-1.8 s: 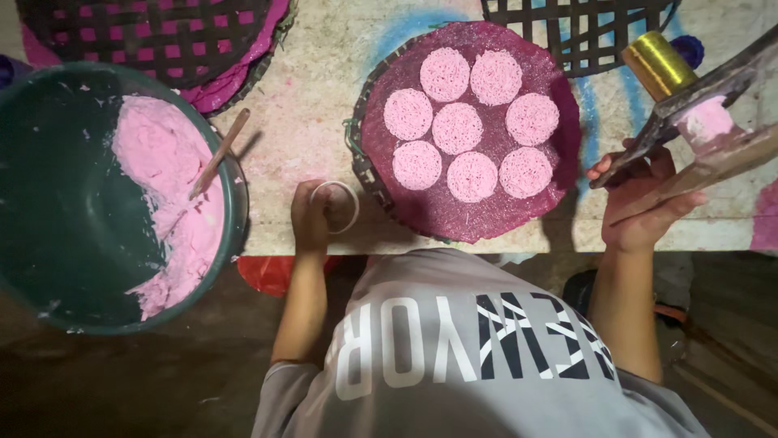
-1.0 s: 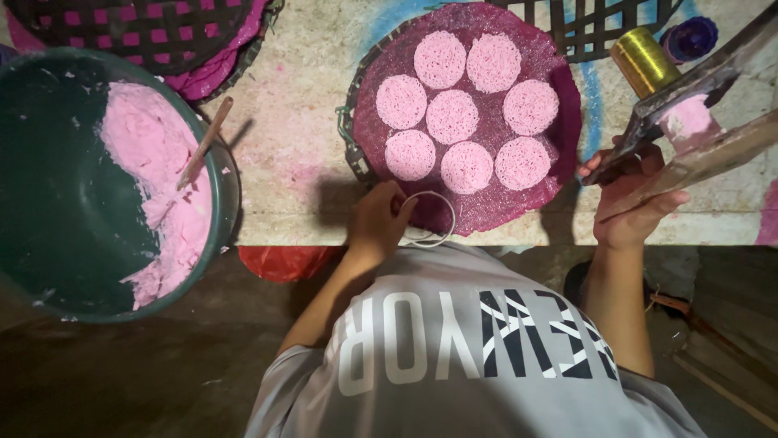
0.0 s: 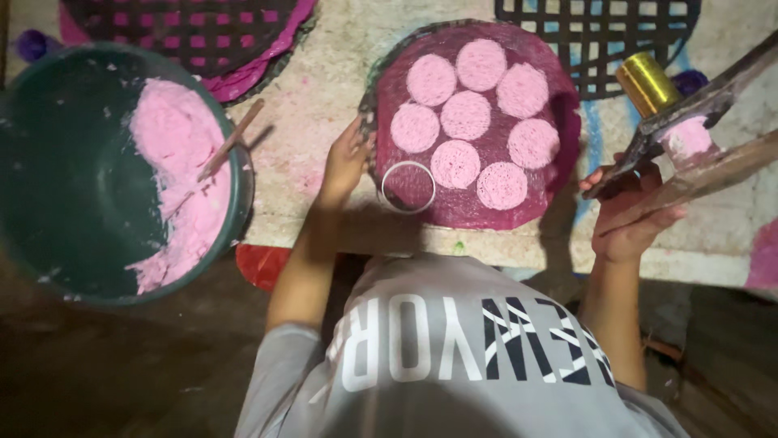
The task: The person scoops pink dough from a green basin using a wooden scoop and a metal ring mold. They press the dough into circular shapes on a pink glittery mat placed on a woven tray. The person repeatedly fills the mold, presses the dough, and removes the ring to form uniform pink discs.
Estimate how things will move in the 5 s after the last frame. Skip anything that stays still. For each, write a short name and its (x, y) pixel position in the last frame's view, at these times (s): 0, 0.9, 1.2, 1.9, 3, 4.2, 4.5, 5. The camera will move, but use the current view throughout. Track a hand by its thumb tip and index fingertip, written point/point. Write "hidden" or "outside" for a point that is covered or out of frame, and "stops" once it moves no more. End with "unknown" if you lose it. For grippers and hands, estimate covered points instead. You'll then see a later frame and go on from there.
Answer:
white ring mold: (408, 186) (402, 171) (396, 168) (381, 160) (381, 160) (391, 164) (389, 166) (398, 170)
wooden dough press with brass cylinder: (687, 140) (613, 132) (428, 200) (371, 140) (385, 120) (443, 96) (518, 121) (602, 142)
left hand: (371, 146)/(364, 118) (376, 159)/(366, 155) (301, 134)/(371, 81) (281, 110)/(289, 101) (300, 82)/(311, 74) (375, 166)/(373, 158) (372, 182)/(380, 154) (411, 198)/(381, 131)
right hand: (690, 222)/(621, 171) (645, 214)/(579, 209) (500, 190)/(487, 241) (415, 136)/(455, 170) (435, 121)/(465, 151) (494, 132)/(473, 146) (553, 176)/(514, 148) (631, 194)/(572, 167)

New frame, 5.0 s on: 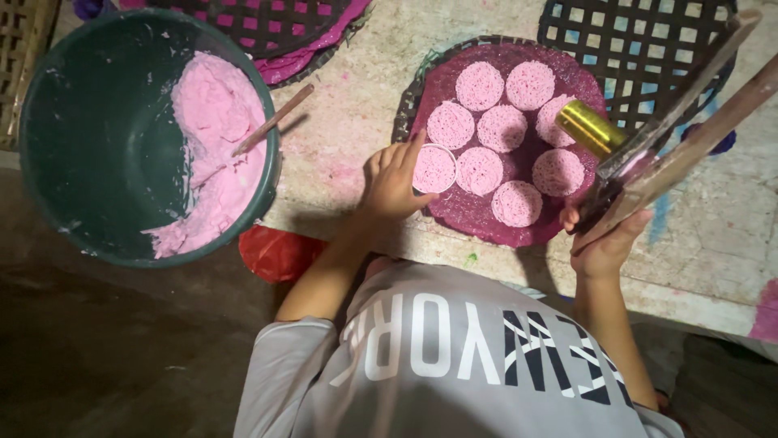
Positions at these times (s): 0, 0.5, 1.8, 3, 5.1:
white ring mold: (432, 169) (368, 177) hidden (327, 203) (327, 203)
wooden dough press with brass cylinder: (635, 164) (526, 33) outside stops
woven tray with dark pink mat and dough discs: (502, 140) (502, 140) (517, 146) (724, 264) (680, 273)
left hand: (436, 200)/(419, 131) (382, 201)/(343, 144) (411, 142)/(415, 121) (576, 224)/(587, 209) unknown
right hand: (656, 217)/(598, 187) (513, 109)/(503, 104) (597, 199)/(592, 186) outside (600, 203)/(635, 191)

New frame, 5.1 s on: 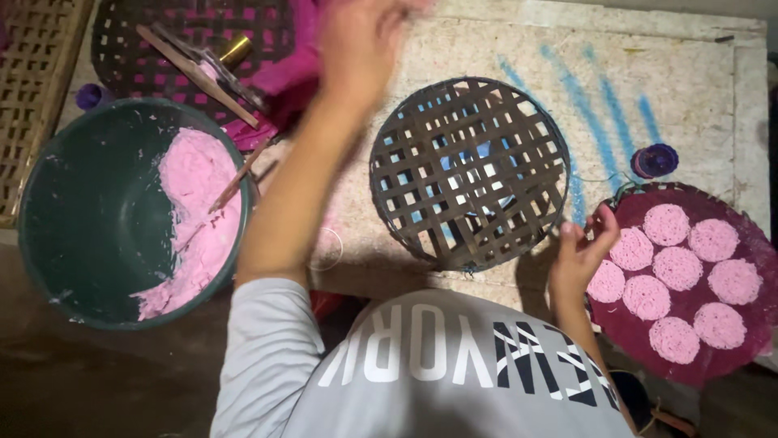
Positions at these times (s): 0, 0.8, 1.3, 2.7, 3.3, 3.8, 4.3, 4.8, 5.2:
white ring mold: (322, 248) (322, 248) (335, 253) (402, 206) stops
wooden dough press with brass cylinder: (207, 73) (207, 73) (207, 73) (424, 174) (417, 182) (407, 177) (477, 127) (336, 314) (270, 436)
right hand: (563, 224)/(595, 208) (528, 213)/(576, 170) (276, 116)/(277, 95) (464, 163)/(479, 205) (447, 177)/(474, 197) (441, 179)/(460, 194) (520, 150)/(539, 174) (408, 332)/(434, 274) (370, 395)/(395, 346)

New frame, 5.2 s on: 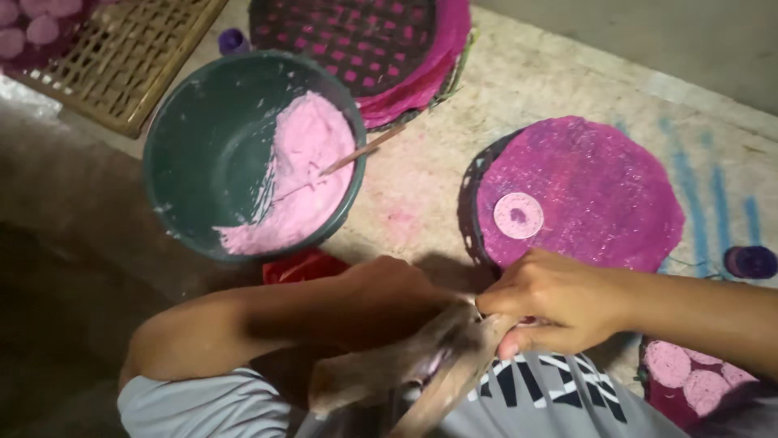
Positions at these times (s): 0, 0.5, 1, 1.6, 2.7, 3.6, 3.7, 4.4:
wooden dough press with brass cylinder: (444, 353) (375, 235) (397, 218) (396, 224) (301, 214) (302, 206) (303, 206) (282, 218)
left hand: (441, 335)/(449, 320) (340, 263)/(375, 252) (382, 257)/(387, 249) (380, 258)/(384, 249) (305, 252)/(313, 243) (313, 244)/(315, 234) (315, 245)/(317, 235) (304, 243)/(305, 246)
right hand: (512, 355)/(522, 324) (488, 172)/(490, 167) (466, 214)/(474, 201) (498, 186)/(505, 183) (407, 208)/(391, 191) (404, 210)/(358, 210) (405, 208)/(356, 210) (487, 237)/(543, 176)

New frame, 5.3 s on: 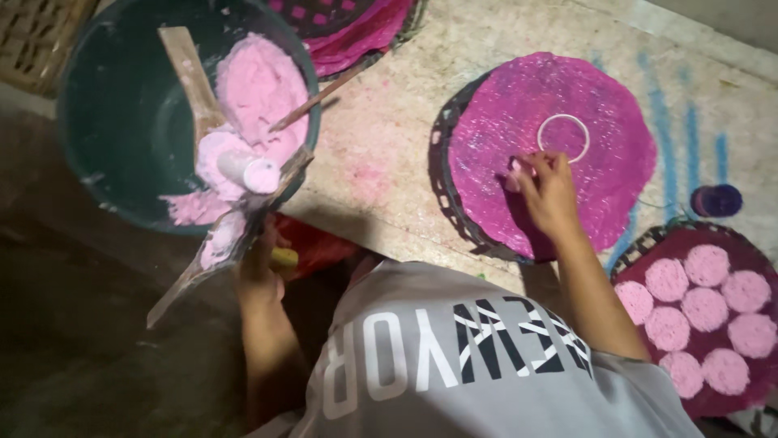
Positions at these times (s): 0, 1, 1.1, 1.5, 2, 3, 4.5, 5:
wooden dough press with brass cylinder: (231, 207) (182, 173) (180, 175) (180, 174) (181, 175) (251, 192) (167, 120) (168, 114)
wooden dough scoop stick: (316, 99) (374, 126) (380, 120) (378, 91) (381, 126) (315, 164) (271, 169) (284, 166)
left hand: (269, 233)/(272, 223) (214, 177)/(157, 158) (211, 175)/(152, 158) (215, 173)/(163, 158) (209, 173)/(163, 160) (283, 203)/(247, 158) (200, 123)/(153, 98) (210, 129)/(160, 96)
right hand: (519, 178)/(524, 162) (370, 137)/(347, 106) (377, 141)/(351, 115) (358, 119)/(350, 112) (378, 144)/(386, 141) (295, 199)/(278, 182) (304, 178)/(266, 148) (305, 170)/(286, 148)

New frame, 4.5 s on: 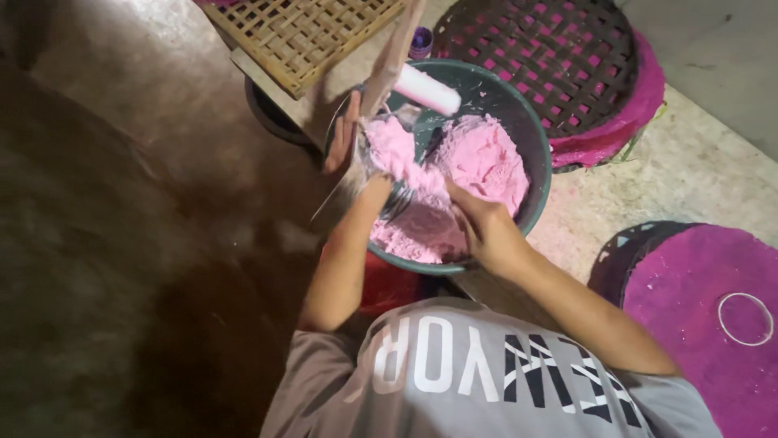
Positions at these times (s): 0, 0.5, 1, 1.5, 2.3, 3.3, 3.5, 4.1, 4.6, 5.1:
wooden dough press with brass cylinder: (374, 128) (372, 123) (410, 146) (383, 171) (364, 135) (503, 183) (604, 275) (728, 378) (725, 337) (720, 328)
wooden dough scoop stick: (452, 198) (453, 200) (548, 177) (579, 218) (436, 205) hidden hidden (551, 216) stops
left hand: (397, 140)/(374, 108) (396, 146)/(373, 108) (400, 148)/(393, 108) (404, 192)/(400, 161) (378, 142)/(354, 110) (479, 228)/(492, 199) (567, 286)/(590, 254) (681, 415)/(705, 395) (705, 340)/(729, 283) (686, 311)/(728, 268)
right hand: (466, 216)/(449, 180) (463, 209)/(455, 185) (505, 185)/(491, 173) (528, 225)/(510, 193) (443, 229)/(434, 178) (627, 175)/(614, 120) outside/(763, 189) outside (777, 396)/outside (742, 362)/(767, 359)

